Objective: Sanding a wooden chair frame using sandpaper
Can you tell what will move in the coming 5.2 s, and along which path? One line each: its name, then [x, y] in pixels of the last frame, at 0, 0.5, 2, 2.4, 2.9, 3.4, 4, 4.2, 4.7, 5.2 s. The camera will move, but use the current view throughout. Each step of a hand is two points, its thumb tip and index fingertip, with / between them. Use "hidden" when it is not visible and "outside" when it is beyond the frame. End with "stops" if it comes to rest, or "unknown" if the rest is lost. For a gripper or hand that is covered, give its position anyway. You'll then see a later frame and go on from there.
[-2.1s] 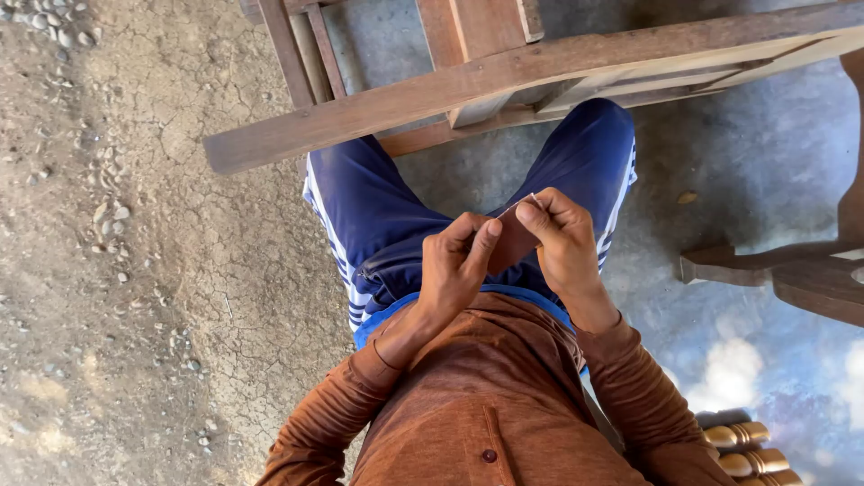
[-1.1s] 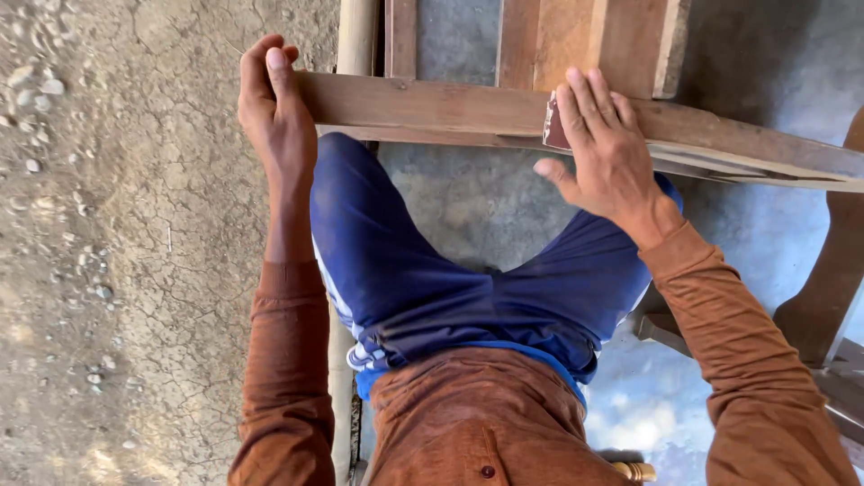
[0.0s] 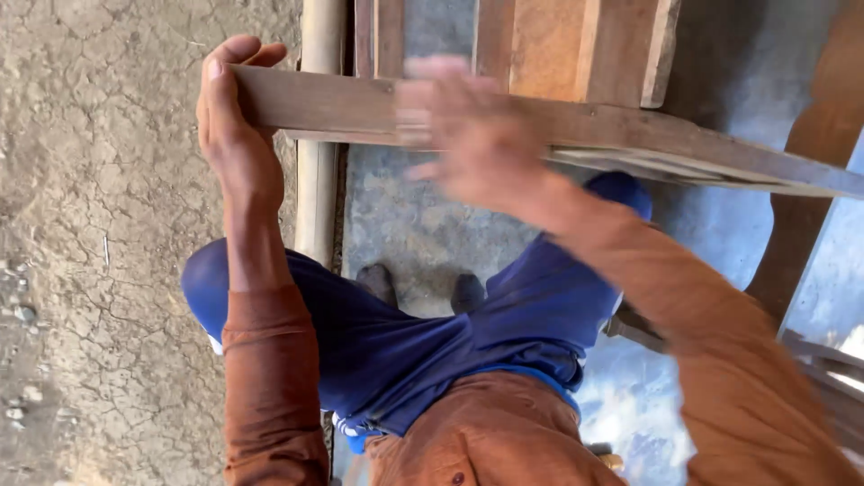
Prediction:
folded reddish-brown sandpaper: [424, 115] [366, 101] [340, 141] [367, 140] [343, 117] [347, 130] [554, 168] [467, 176] [498, 170] [632, 172]
left hand: [216, 74]/[256, 41] [169, 77]/[260, 19] [152, 86]/[233, 12] [136, 90]/[230, 4] [136, 100]/[219, 6] [168, 124]/[266, 40] [155, 189]/[243, 99] [174, 194]/[265, 105] [173, 204]/[248, 108] [174, 158]/[252, 77]
right hand: [411, 154]/[416, 73] [353, 187]/[339, 71] [339, 178]/[308, 113] [358, 218]/[343, 102] [314, 220]/[304, 95] [314, 226]/[320, 112] [485, 203]/[527, 144] [407, 258]/[431, 157] [449, 212]/[472, 174] [569, 194]/[622, 141]

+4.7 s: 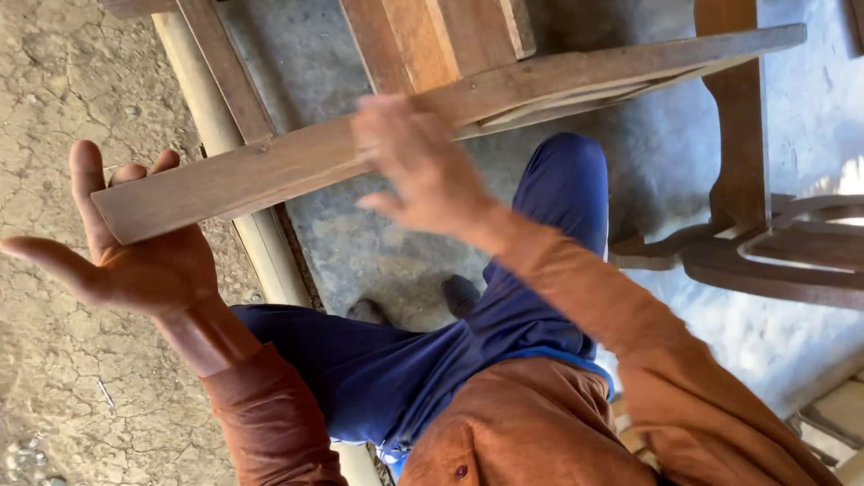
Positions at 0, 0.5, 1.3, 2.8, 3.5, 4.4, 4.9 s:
folded reddish-brown sandpaper: [387, 135] [510, 102] [354, 200] outside outside outside outside
left hand: [22, 259]/[81, 142] [16, 213]/[84, 108] [121, 185]/[61, 173] [424, 84]/[403, 116] [428, 97]/[409, 58] outside [460, 39]/outside
right hand: [355, 190]/[361, 146] [464, 140]/[488, 74] [354, 211]/[333, 177] [403, 27]/outside outside outside outside

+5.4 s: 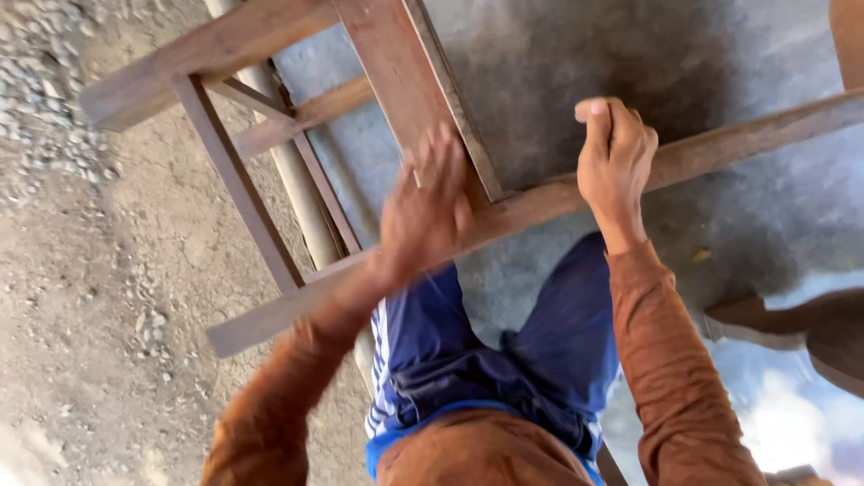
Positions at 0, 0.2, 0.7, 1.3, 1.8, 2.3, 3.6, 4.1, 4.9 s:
folded reddish-brown sandpaper: [432, 165] [393, 86] [456, 187] [443, 160] [451, 192] [464, 192] [427, 175] [420, 152] [392, 80]
left hand: [463, 198]/[455, 141] [432, 106]/[420, 60] [504, 225]/[471, 165] [540, 221]/[452, 139] [546, 251]/[460, 169] [397, 263]/[351, 225] [358, 262]/[334, 246] [357, 257]/[335, 245] [338, 264]/[318, 264]
right hand: [598, 107]/[581, 117] [594, 103]/[584, 119] [603, 98]/[590, 115] [599, 110]/[584, 126] [601, 105]/[586, 123] [412, 274]/[443, 198] [380, 256]/[422, 167] [378, 229]/[412, 139] [358, 154]/[383, 70]

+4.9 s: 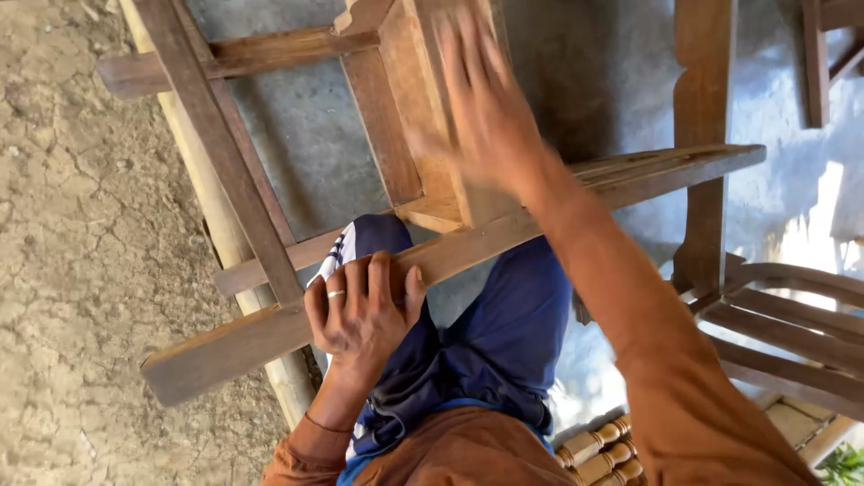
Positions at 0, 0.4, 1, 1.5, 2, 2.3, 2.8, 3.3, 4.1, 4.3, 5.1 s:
folded reddish-brown sandpaper: [463, 46] outside [467, 116] [481, 152] [487, 177] outside [455, 104] [454, 130] outside outside [467, 165]
left hand: [410, 258]/[376, 257] [409, 268]/[372, 265] [389, 265]/[357, 264] [394, 270]/[358, 267] [392, 271]/[358, 267] [392, 276]/[359, 272] [394, 288]/[361, 277] [391, 287]/[361, 279] [392, 280]/[359, 280] stops
right hand: [407, 126]/[449, 29] [396, 84]/outside [420, 222]/[456, 103] [428, 253]/[466, 137] [433, 270]/[472, 158] [388, 100]/outside [396, 203]/[433, 83] [408, 236]/[435, 115] [370, 64]/outside [357, 35]/outside [417, 260]/[449, 146]

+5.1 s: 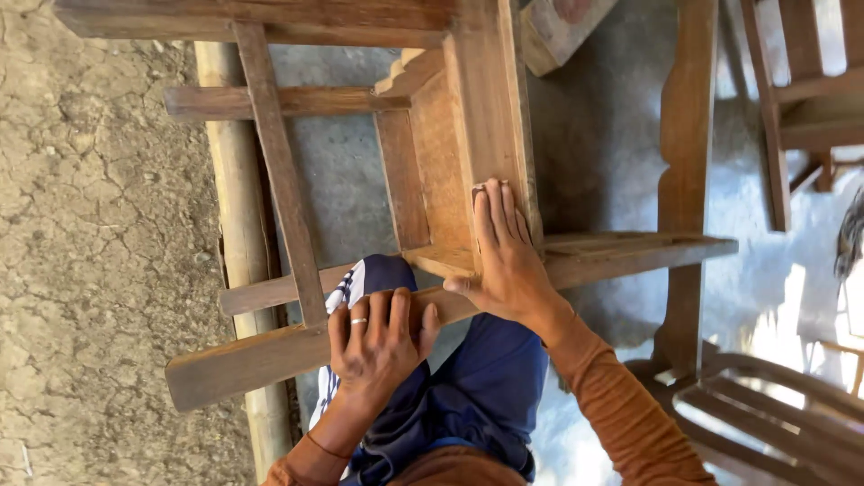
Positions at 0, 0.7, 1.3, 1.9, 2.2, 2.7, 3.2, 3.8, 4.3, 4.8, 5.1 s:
folded reddish-brown sandpaper: [493, 211] [470, 57] [495, 181] [488, 122] [488, 122] [482, 126] [462, 83] [480, 123] [477, 46] [503, 115] [502, 12]
left hand: [425, 296]/[396, 291] [428, 293]/[401, 295] [428, 287]/[399, 291] [426, 290]/[394, 293] [421, 286]/[393, 284] [420, 272]/[389, 270] [411, 275]/[384, 279] [414, 283]/[389, 283] [424, 283]/[393, 275] [427, 283]/[400, 274] [434, 286]/[402, 272]
right hand: [443, 283]/[480, 194] [410, 106]/[460, 29] [444, 239]/[487, 157] [449, 39]/outside [435, 149]/[462, 75] [426, 73]/[460, 1] [462, 95]/[491, 94] [434, 167]/[465, 95] [412, 95]/[464, 15] [438, 181]/[488, 97] [431, 77]/outside

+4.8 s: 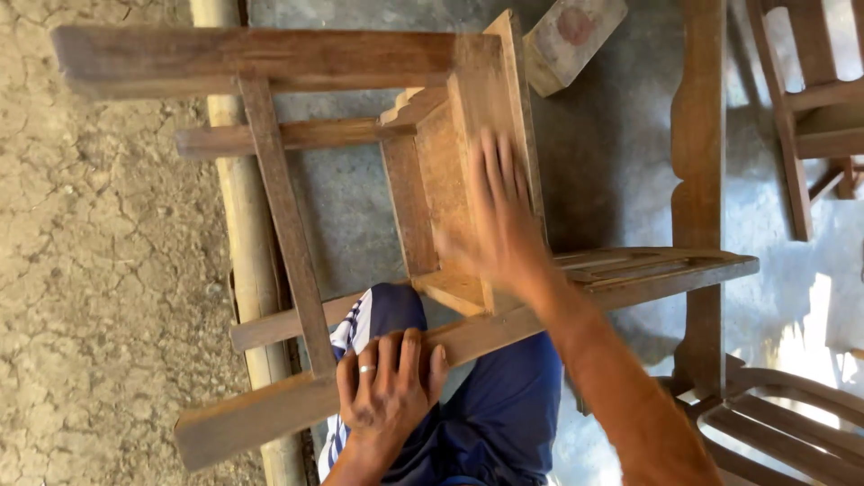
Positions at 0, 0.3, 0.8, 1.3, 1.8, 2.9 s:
folded reddish-brown sandpaper: [494, 165] [484, 66] [459, 61] [494, 204] [527, 266] [560, 323]
left hand: [432, 338]/[405, 331] [440, 339]/[407, 326] [438, 327]/[408, 320] [436, 319]/[408, 313] [458, 335]/[426, 328] [481, 319]/[431, 312]
right hand: [435, 231]/[478, 146] [419, 131]/[468, 45] [407, 131]/[447, 45] [445, 277]/[474, 189] [461, 335]/[504, 242] [523, 322]/[530, 298]

